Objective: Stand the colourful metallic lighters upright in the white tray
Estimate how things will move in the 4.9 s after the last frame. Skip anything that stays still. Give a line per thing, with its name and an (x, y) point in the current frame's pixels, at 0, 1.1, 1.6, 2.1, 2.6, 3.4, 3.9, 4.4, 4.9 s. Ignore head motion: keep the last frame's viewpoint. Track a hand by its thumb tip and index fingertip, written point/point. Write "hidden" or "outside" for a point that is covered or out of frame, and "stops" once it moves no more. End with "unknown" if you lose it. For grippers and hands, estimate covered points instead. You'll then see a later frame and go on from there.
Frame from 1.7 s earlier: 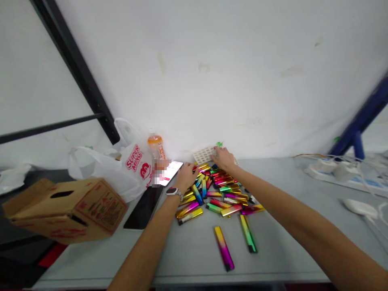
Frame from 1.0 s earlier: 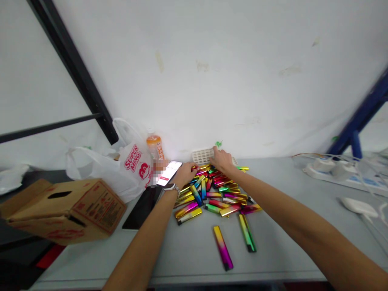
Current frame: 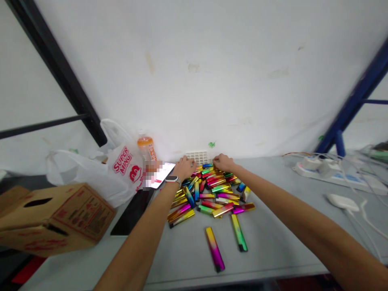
white slotted tray: (199, 158) (204, 163) (195, 166) stops
gold and magenta lighter: (215, 248) (215, 248) (215, 248) (218, 217) (213, 218) stops
gold and green lighter: (239, 233) (239, 233) (239, 233) (234, 219) stops
blue and gold lighter: hidden hidden hidden hidden (209, 167) (214, 158) (228, 177) stops
left hand: (197, 163)/(194, 164) (201, 166)/(195, 170) (216, 198)/(213, 184) (216, 189)/(218, 180) (195, 173)/(199, 173) (195, 176)/(200, 175) (208, 179)/(213, 181) stops
right hand: (214, 161)/(214, 162) (212, 164)/(212, 165) (220, 191)/(218, 179) (220, 184)/(220, 175) (212, 169)/(208, 166) (209, 158)/(208, 162) (219, 173)/(223, 183) stops

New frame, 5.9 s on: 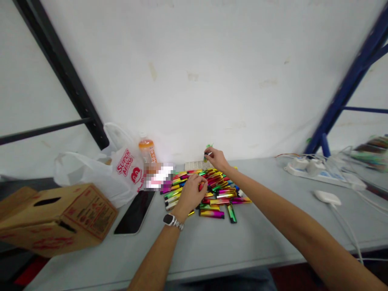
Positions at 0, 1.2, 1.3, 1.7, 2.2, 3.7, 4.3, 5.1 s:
green and gold lighter: hidden (204, 171) (203, 170) (203, 160) (205, 178) (210, 174) (208, 156) (207, 157)
left hand: (206, 183)/(208, 185) (195, 182)/(197, 182) (196, 182)/(197, 182) (198, 178)/(199, 179) (200, 169)/(209, 188) (202, 172)/(209, 176) (202, 184)/(199, 186) (203, 186)/(200, 184)
right hand: (206, 156)/(204, 154) (207, 174)/(204, 171) (207, 175)/(205, 172) (201, 166)/(203, 166) (210, 177)/(209, 169) (213, 170)/(212, 167) (209, 153)/(206, 153) (207, 154)/(206, 152)

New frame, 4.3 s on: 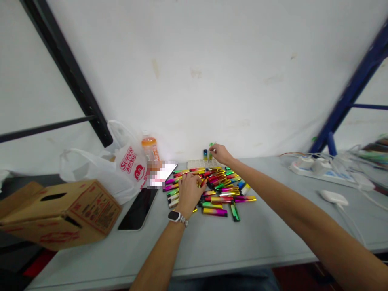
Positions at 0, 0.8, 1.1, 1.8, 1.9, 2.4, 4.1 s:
left hand: (205, 182)/(202, 184) (206, 184)/(203, 182) (207, 182)/(208, 176) (210, 180)/(210, 178) (211, 177)/(211, 175) (207, 165)/(211, 170) (204, 168)/(211, 176)
right hand: (212, 151)/(208, 152) (209, 152)/(208, 151) (214, 159)/(210, 151) (218, 175)/(214, 174) (218, 174)/(215, 173) (222, 172)/(218, 171) (216, 172)/(215, 169)

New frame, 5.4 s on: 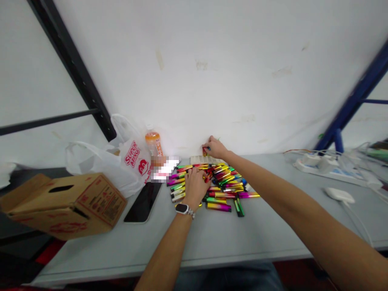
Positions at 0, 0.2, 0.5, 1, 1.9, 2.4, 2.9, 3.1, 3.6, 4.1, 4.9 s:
red and gold lighter: hidden hidden hidden (212, 167) (214, 172) (214, 173) (217, 173) (224, 168) (221, 151) stops
left hand: (209, 180)/(207, 179) (210, 180)/(207, 179) (208, 178)/(206, 179) (203, 169)/(204, 169) (206, 163)/(212, 178) (208, 165)/(211, 178) (207, 161)/(216, 179) (212, 164)/(217, 170) (212, 175)/(209, 176) (211, 178)/(209, 176) (211, 161)/(209, 159)
right hand: (206, 149)/(203, 147) (208, 153)/(203, 146) (212, 171)/(208, 166) (212, 168)/(209, 166) (218, 172)/(215, 170) (216, 174)/(214, 173) (215, 172)/(215, 169) (222, 164)/(222, 162) (221, 150)/(220, 149) (219, 147)/(216, 147) (217, 153)/(217, 144)

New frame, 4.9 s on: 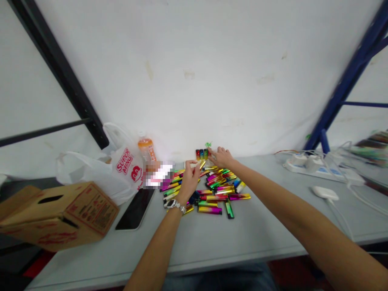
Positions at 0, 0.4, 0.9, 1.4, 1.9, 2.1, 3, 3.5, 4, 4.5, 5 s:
red and gold lighter: (199, 167) (194, 168) (196, 172) (199, 175) (203, 176) (207, 176) (194, 157) stops
blue and gold lighter: hidden hidden hidden hidden hidden hidden hidden hidden (193, 177) (201, 168) (202, 173)
left hand: (201, 165)/(199, 164) (202, 166)/(201, 168) (201, 164)/(201, 175) (205, 169)/(202, 180) (202, 169)/(205, 180) (205, 172)/(210, 176) (194, 181)/(193, 178) (194, 183)/(191, 180) (197, 177)/(194, 178) (206, 169)/(203, 174) (201, 166)/(207, 175)
right hand: (208, 157)/(209, 148) (211, 156)/(211, 149) (214, 164)/(212, 161) (212, 171)/(210, 171) (207, 172)/(209, 175) (206, 173)/(209, 175) (195, 155)/(193, 155) (193, 156)/(193, 153) (201, 167)/(200, 164) (208, 171)/(209, 178) (210, 171)/(210, 176)

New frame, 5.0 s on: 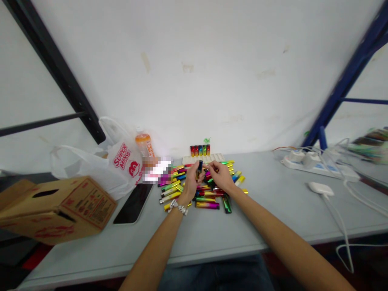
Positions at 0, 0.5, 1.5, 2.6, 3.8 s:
blue and gold lighter: (200, 168) (197, 169) (203, 168) (212, 149) (212, 149)
right hand: (208, 166)/(208, 172) (207, 168)/(207, 173) (207, 163)/(207, 161) (214, 148)/(211, 145) (206, 164)/(208, 165)

